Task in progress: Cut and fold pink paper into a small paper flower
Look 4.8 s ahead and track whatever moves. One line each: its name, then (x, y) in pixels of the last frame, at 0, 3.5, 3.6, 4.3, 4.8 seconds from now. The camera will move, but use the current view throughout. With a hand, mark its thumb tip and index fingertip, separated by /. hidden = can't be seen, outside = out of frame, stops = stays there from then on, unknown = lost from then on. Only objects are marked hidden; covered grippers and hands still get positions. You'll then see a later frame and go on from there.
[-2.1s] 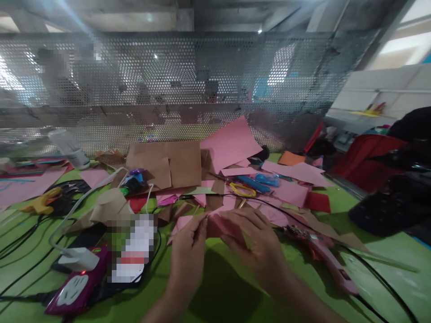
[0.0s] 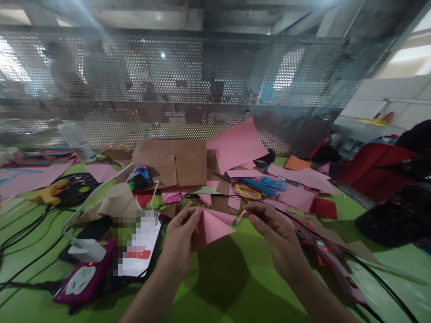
folded pink paper triangle: (212, 228) (227, 237) (218, 231) (208, 224) (211, 226)
small yellow pencil: (240, 216) (228, 207) (226, 205) (226, 211) (236, 203)
left hand: (203, 208)/(201, 211) (213, 217)/(213, 223) (207, 214)/(209, 221) (200, 209)/(201, 216) (211, 217)/(210, 220)
right hand: (250, 216)/(246, 208) (215, 222)/(222, 230) (215, 227)/(219, 229) (227, 210)/(224, 217) (218, 221)/(221, 226)

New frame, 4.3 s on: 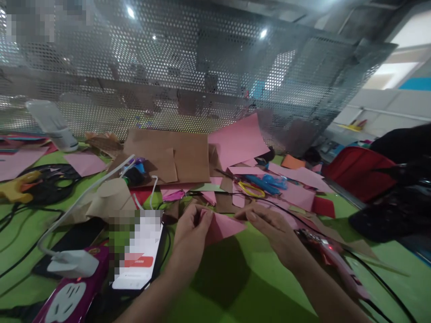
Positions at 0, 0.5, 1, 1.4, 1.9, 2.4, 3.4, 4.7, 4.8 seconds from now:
folded pink paper triangle: (221, 227) (224, 229) (224, 228) (222, 225) (226, 233) (227, 226) (216, 226) (232, 227) (230, 227)
small yellow pencil: (241, 213) (251, 205) (251, 206) (251, 206) (250, 207) (252, 207) (247, 217) hidden hidden
left hand: (212, 210)/(212, 218) (223, 219)/(222, 222) (222, 216)/(221, 223) (217, 213)/(216, 220) (224, 224)/(224, 227) (227, 228)/(226, 223) (208, 206)/(208, 208) (228, 222)/(226, 217) (229, 224)/(229, 224)
right hand: (244, 212)/(237, 220) (233, 224)/(234, 229) (237, 219)/(240, 226) (241, 216)/(241, 220) (231, 227)/(232, 231) (235, 223)/(238, 230) (249, 210)/(252, 219) (244, 217)/(248, 216) (241, 219)/(245, 218)

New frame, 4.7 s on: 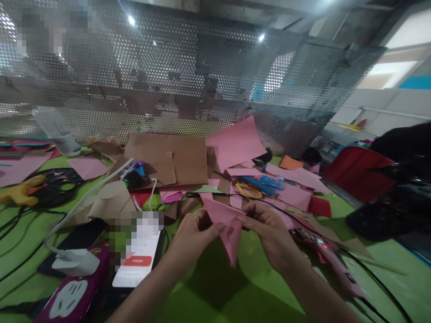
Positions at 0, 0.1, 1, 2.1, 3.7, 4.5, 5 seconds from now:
folded pink paper triangle: (226, 226) (225, 226) (217, 232) (221, 221) (222, 213) (219, 219) (224, 217)
left hand: (223, 221)/(222, 217) (224, 223)/(225, 223) (216, 218)/(219, 209) (226, 223)/(223, 228) (220, 216)/(217, 222) (221, 220)/(217, 230) (223, 225)/(220, 238)
right hand: (238, 216)/(242, 216) (235, 218)/(240, 218) (234, 222)/(232, 220) (235, 220)/(229, 212) (235, 226)/(232, 221) (237, 218)/(235, 222) (239, 211)/(240, 218)

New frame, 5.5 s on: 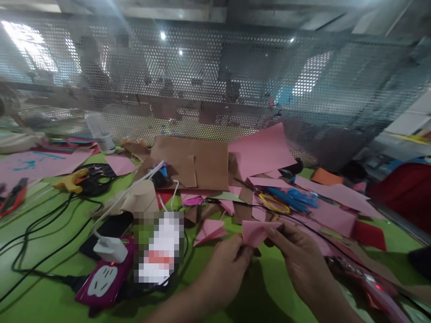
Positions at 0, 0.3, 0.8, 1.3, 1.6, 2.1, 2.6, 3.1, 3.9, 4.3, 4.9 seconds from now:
folded pink paper triangle: (257, 232) (260, 231) (297, 220) (264, 237) (263, 248) (270, 232) (276, 225) (268, 225) (263, 230) (262, 233) (270, 250)
folded pink paper triangle: (209, 231) (209, 231) (221, 233) (251, 243) (247, 238) (253, 222) (245, 229) (246, 233) (239, 246) (244, 253) hidden
small yellow pencil: hidden hidden (278, 237) (290, 228) (287, 230) hidden hidden hidden hidden hidden hidden
left hand: (251, 245)/(251, 258) (255, 243)/(254, 258) (214, 237)/(218, 228) (247, 255)/(253, 250) (250, 264)/(272, 265) (256, 219)/(260, 223) (239, 222)/(245, 225) (239, 226)/(245, 227) (239, 221)/(250, 229) (249, 231)/(248, 241) (253, 240)/(252, 257)
right hand: (264, 226)/(264, 230) (262, 232)/(259, 227) (303, 219)/(297, 216) (268, 236)/(263, 234) (264, 242)/(258, 241) (276, 228)/(272, 233) (282, 227)/(274, 220) (273, 230)/(269, 224) (277, 238)/(261, 228) (280, 243)/(263, 226) (267, 234)/(267, 240)

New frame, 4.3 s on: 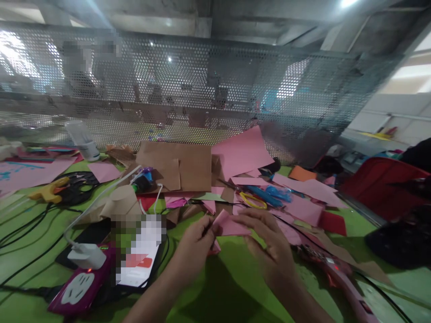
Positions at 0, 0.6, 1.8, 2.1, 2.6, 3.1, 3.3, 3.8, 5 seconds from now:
folded pink paper triangle: (232, 225) (240, 240) (242, 231) (228, 232) (232, 231) (234, 232) (234, 233) (235, 233) (227, 231)
left hand: (221, 224)/(222, 235) (225, 233)/(225, 249) (204, 236)/(205, 238) (212, 225)/(210, 229) (222, 228)/(221, 218) (223, 226)/(226, 222) (222, 226)/(227, 222) (227, 229)/(230, 226) (220, 227)/(219, 242)
right hand: (248, 233)/(232, 218) (237, 226)/(238, 232) (243, 217)/(243, 222) (234, 224)/(233, 227) (237, 222)/(235, 222) (239, 220)/(235, 222) (239, 221)/(236, 223) (239, 222)/(236, 223) (231, 230)/(227, 232)

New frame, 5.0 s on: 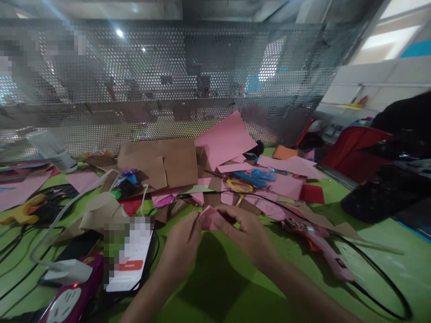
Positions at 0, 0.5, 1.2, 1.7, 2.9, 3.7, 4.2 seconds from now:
folded pink paper triangle: (211, 219) (212, 215) (210, 212) (209, 218) (213, 239) (211, 248) (206, 232)
small yellow pencil: (238, 201) (240, 201) (240, 200) (240, 199) (240, 201) (234, 207) (237, 212)
left hand: (205, 216)/(206, 230) (205, 215)/(203, 230) (205, 213)/(204, 230) (201, 214)/(205, 223) (214, 225)/(211, 232) (215, 235)/(210, 250) (207, 227)/(206, 227)
right hand: (215, 218)/(212, 220) (220, 211)/(217, 222) (219, 217)/(218, 204) (218, 213)/(218, 212) (215, 224)/(213, 219) (227, 207)/(226, 214) (240, 204)/(234, 206)

